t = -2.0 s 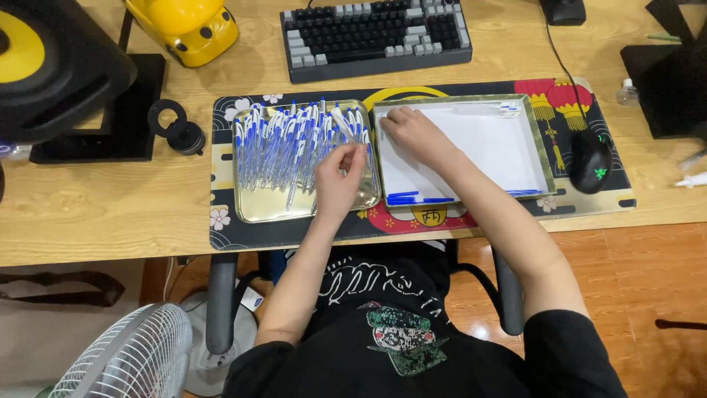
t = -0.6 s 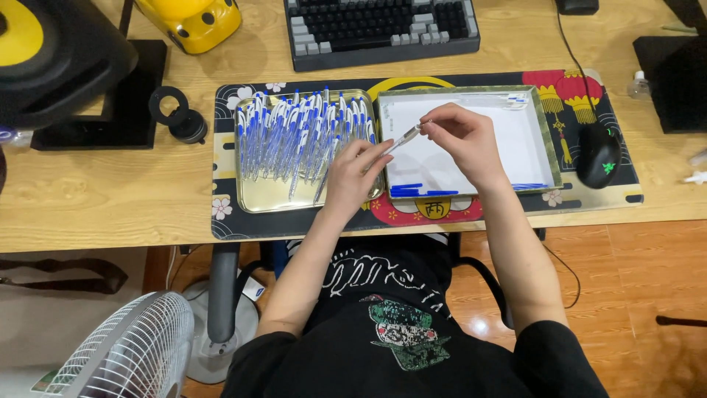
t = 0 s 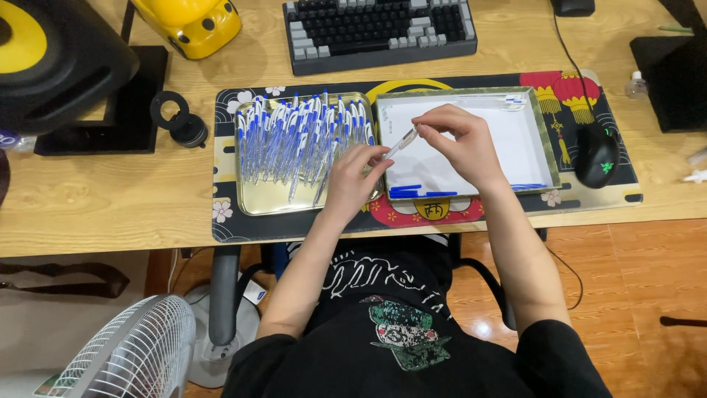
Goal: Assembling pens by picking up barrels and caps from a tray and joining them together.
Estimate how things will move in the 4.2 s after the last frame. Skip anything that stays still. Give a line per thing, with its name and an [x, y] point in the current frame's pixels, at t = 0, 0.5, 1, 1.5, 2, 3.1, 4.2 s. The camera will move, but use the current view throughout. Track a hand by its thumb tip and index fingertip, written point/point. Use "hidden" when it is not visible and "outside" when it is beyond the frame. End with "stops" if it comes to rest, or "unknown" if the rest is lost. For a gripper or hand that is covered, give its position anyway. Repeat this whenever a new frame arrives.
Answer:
right hand: [418, 130]/[414, 121] [445, 149]/[439, 138] [492, 193]/[493, 190] [498, 165]/[494, 169] [495, 183]/[493, 181] [511, 186]/[506, 185] [506, 172]/[504, 177]

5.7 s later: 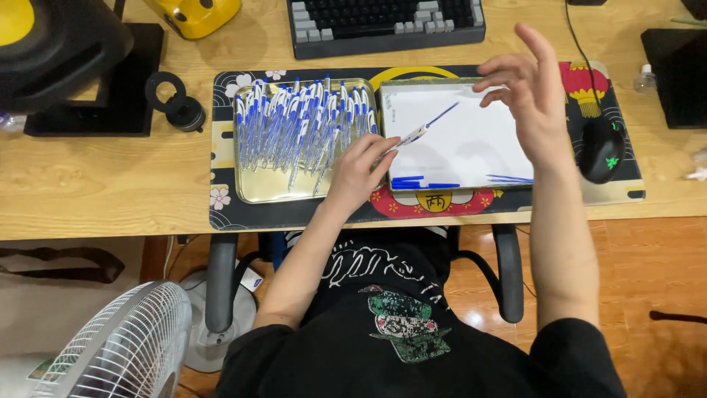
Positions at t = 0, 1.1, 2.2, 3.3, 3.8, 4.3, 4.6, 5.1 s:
clear pen barrel with white clip: [402, 143] [401, 142] [404, 145] [401, 141] [402, 142] [408, 152] [404, 159] [421, 162]
blue pen plunger: hidden [430, 136] [461, 117] [435, 117] hidden hidden hidden hidden
left hand: [393, 154]/[397, 139] [394, 153]/[396, 142] [394, 155]/[398, 146] [392, 154]/[397, 143] [388, 151]/[394, 141] [389, 154]/[385, 140] [380, 152]/[378, 143] [385, 157]/[388, 150]
right hand: [518, 85]/[519, 30] [439, 146]/[432, 133] [449, 126]/[454, 110] [447, 127]/[441, 101] [430, 149]/[428, 122] [444, 155]/[454, 152] [427, 168]/[429, 154] [442, 168]/[443, 154]

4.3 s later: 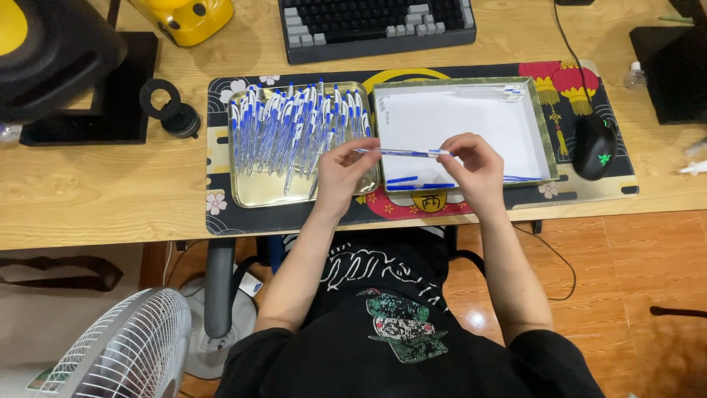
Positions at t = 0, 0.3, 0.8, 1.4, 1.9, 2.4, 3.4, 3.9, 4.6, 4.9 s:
clear pen barrel with white clip: [402, 153] [398, 160] [415, 162] [401, 165] [405, 174] hidden hidden hidden hidden hidden
clear pen barrel with white clip: hidden hidden hidden hidden hidden hidden hidden hidden [420, 126] [362, 133]
left hand: [383, 155]/[378, 141] [374, 153]/[372, 145] [379, 158]/[382, 151] [378, 159]/[381, 157] [394, 183]/[392, 169] [266, 143]/[262, 137] [325, 153]/[327, 140] [325, 152]/[332, 144] [368, 157]/[373, 143] [343, 151]/[353, 136]
right hand: [438, 155]/[448, 151] [422, 168]/[423, 153] [436, 167]/[436, 153] [415, 170]/[418, 159] [432, 174]/[434, 161] [477, 157]/[469, 153] [544, 130]/[539, 125] [484, 110]/[484, 89] [434, 126]/[425, 120] [388, 124]/[385, 103]

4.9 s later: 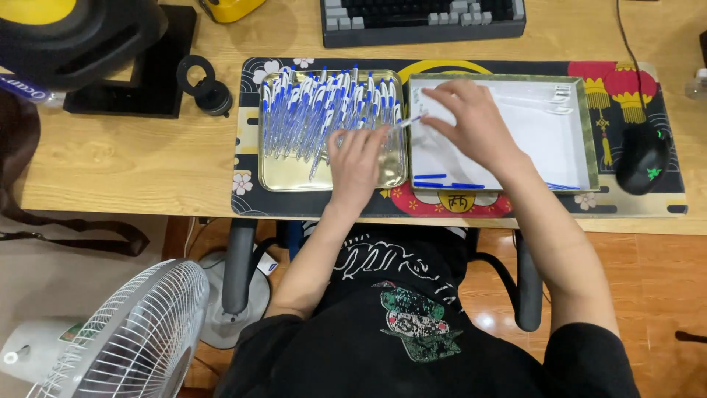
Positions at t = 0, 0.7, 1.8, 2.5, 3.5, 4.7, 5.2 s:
clear pen barrel with white clip: [398, 126] [395, 124] [401, 126] [395, 127] [394, 126] [406, 138] [408, 142]
thin blue ink refill: hidden hidden hidden hidden [558, 112] [434, 133] [439, 139]
left hand: [376, 143]/[388, 129] [381, 141]/[384, 129] [376, 141]/[384, 130] [378, 140]/[386, 129] [379, 140]/[384, 130] [378, 148]/[394, 136] [385, 149]/[399, 139]
right hand: [426, 119]/[425, 96] [431, 116]/[428, 110] [432, 114]/[432, 106] [540, 184]/[541, 175] [560, 109]/[560, 100] [463, 132]/[455, 126] [449, 128]/[446, 84]

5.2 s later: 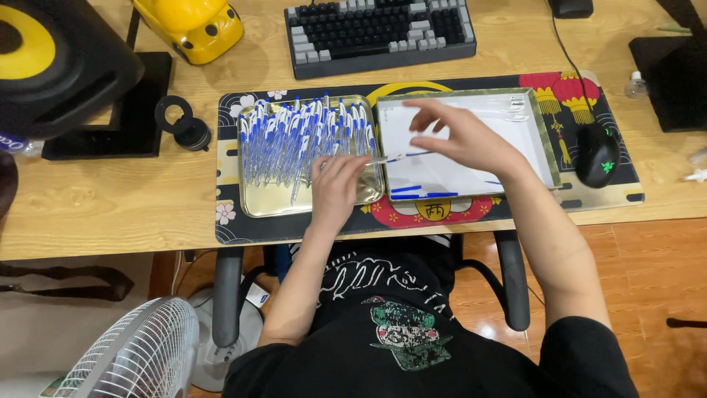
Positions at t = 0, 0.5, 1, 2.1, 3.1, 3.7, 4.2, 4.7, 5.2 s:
clear pen barrel with white clip: [379, 161] [369, 154] [368, 154] [367, 155] [376, 155] [369, 156] [371, 156] [383, 157] [422, 191]
blue pen plunger: [407, 189] [404, 190] hidden [436, 141] [411, 137] [402, 138] hidden hidden hidden
left hand: [358, 170]/[370, 159] [356, 165]/[363, 156] [356, 164]/[362, 156] [355, 165]/[360, 156] [356, 166]/[363, 157] [356, 166]/[362, 158] [357, 169]/[363, 159] [370, 175]/[371, 163] [410, 207]/[411, 194]
right hand: [412, 145]/[405, 106] [422, 196]/[421, 191] [414, 196]/[416, 191] [436, 145]/[432, 140] [399, 141]/[405, 135] [410, 149]/[407, 124] [405, 163]/[394, 140] [431, 175]/[423, 200] [420, 191]/[413, 193]

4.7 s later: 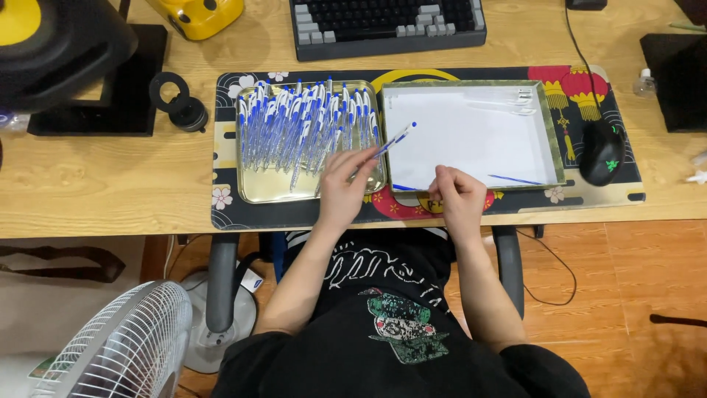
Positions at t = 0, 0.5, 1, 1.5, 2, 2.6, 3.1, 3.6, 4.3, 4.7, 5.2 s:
clear pen barrel with white clip: [389, 145] [428, 182] [421, 173] [431, 185] [434, 187] hidden hidden hidden hidden hidden hidden
clear pen barrel with white clip: hidden hidden hidden hidden hidden hidden [491, 109] [398, 152] [378, 142] [381, 143] [383, 144]
left hand: [374, 163]/[376, 151] [414, 198]/[416, 185] [414, 194]/[413, 181] [410, 197]/[413, 187] [416, 201]/[418, 192] [292, 135]/[280, 124] [296, 137]/[291, 126] [400, 164]/[409, 144] [366, 152]/[373, 141] [370, 155]/[376, 143] [374, 156]/[380, 145]
right hand: [438, 165]/[428, 191] [426, 182]/[419, 183] [473, 175]/[449, 203] [472, 184]/[461, 168] [437, 186]/[433, 179] [469, 161]/[460, 154] [509, 121]/[506, 110] [407, 162]/[396, 150] [400, 126]/[385, 104] [407, 114]/[402, 108] [411, 123]/[405, 120]

